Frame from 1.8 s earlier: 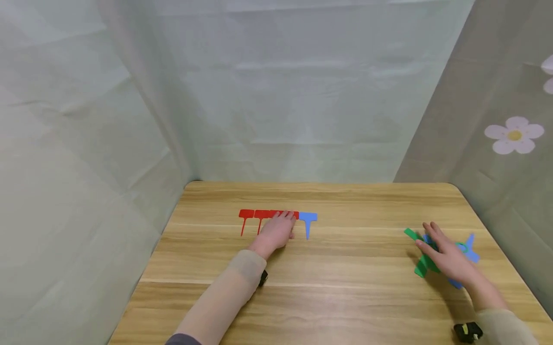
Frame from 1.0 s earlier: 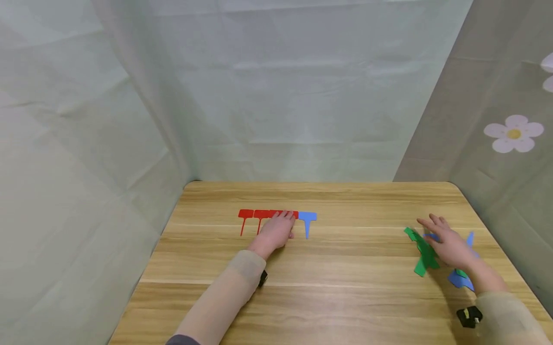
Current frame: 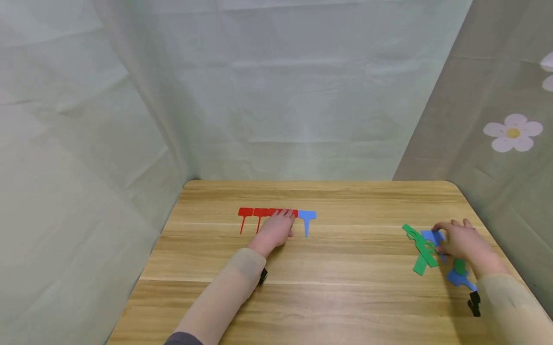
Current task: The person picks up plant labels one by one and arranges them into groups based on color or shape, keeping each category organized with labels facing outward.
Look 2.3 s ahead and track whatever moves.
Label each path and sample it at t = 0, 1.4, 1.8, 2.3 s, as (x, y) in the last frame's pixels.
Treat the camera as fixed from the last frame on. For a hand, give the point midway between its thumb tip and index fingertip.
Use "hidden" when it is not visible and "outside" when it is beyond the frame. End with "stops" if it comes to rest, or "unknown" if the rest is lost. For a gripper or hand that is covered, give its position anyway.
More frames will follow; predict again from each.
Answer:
blue T-shaped plant label: (435, 239) hidden (453, 228) (443, 226)

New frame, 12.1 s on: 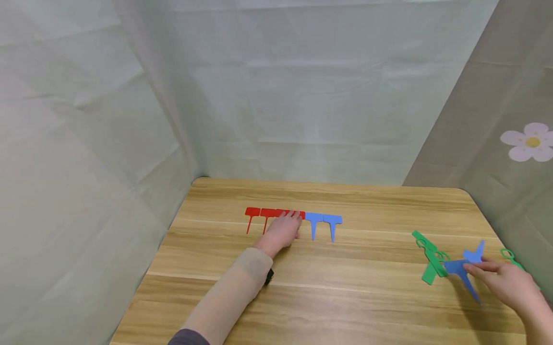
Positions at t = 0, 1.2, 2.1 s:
blue T-shaped plant label: (459, 270) (378, 235) hidden
right hand: (463, 265) (377, 229) unknown

